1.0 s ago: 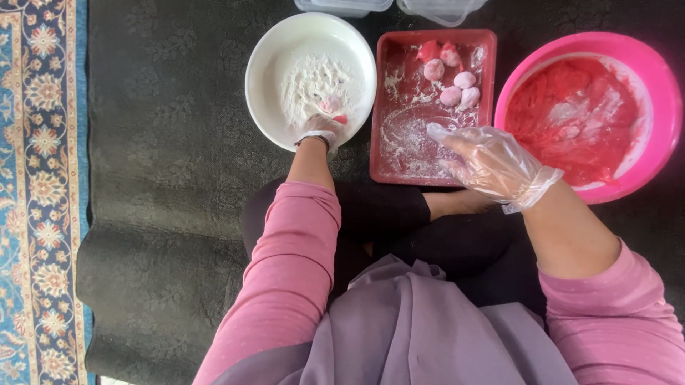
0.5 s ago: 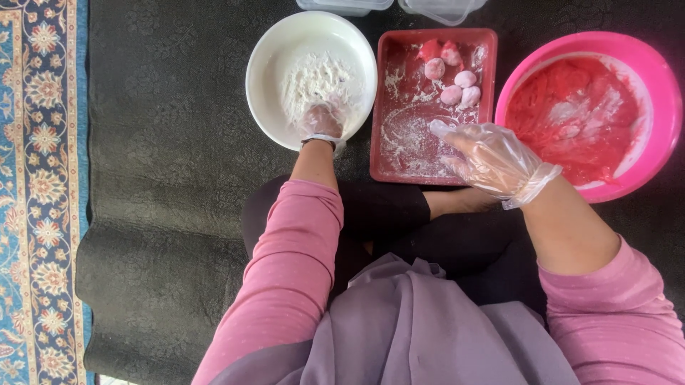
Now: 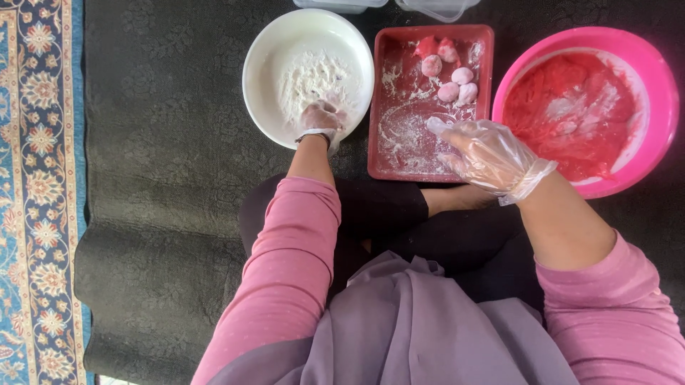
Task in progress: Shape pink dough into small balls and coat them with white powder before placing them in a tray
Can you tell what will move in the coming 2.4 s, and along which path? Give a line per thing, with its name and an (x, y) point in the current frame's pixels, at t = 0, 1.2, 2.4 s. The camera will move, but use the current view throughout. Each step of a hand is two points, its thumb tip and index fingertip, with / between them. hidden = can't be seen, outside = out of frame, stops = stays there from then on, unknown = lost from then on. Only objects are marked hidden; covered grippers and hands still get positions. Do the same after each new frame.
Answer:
left hand: (339, 119)/(341, 117) (328, 88)/(321, 89) (366, 93)/(400, 94)
right hand: (439, 157)/(438, 137) (438, 160)/(438, 136) (383, 181)/(380, 123)

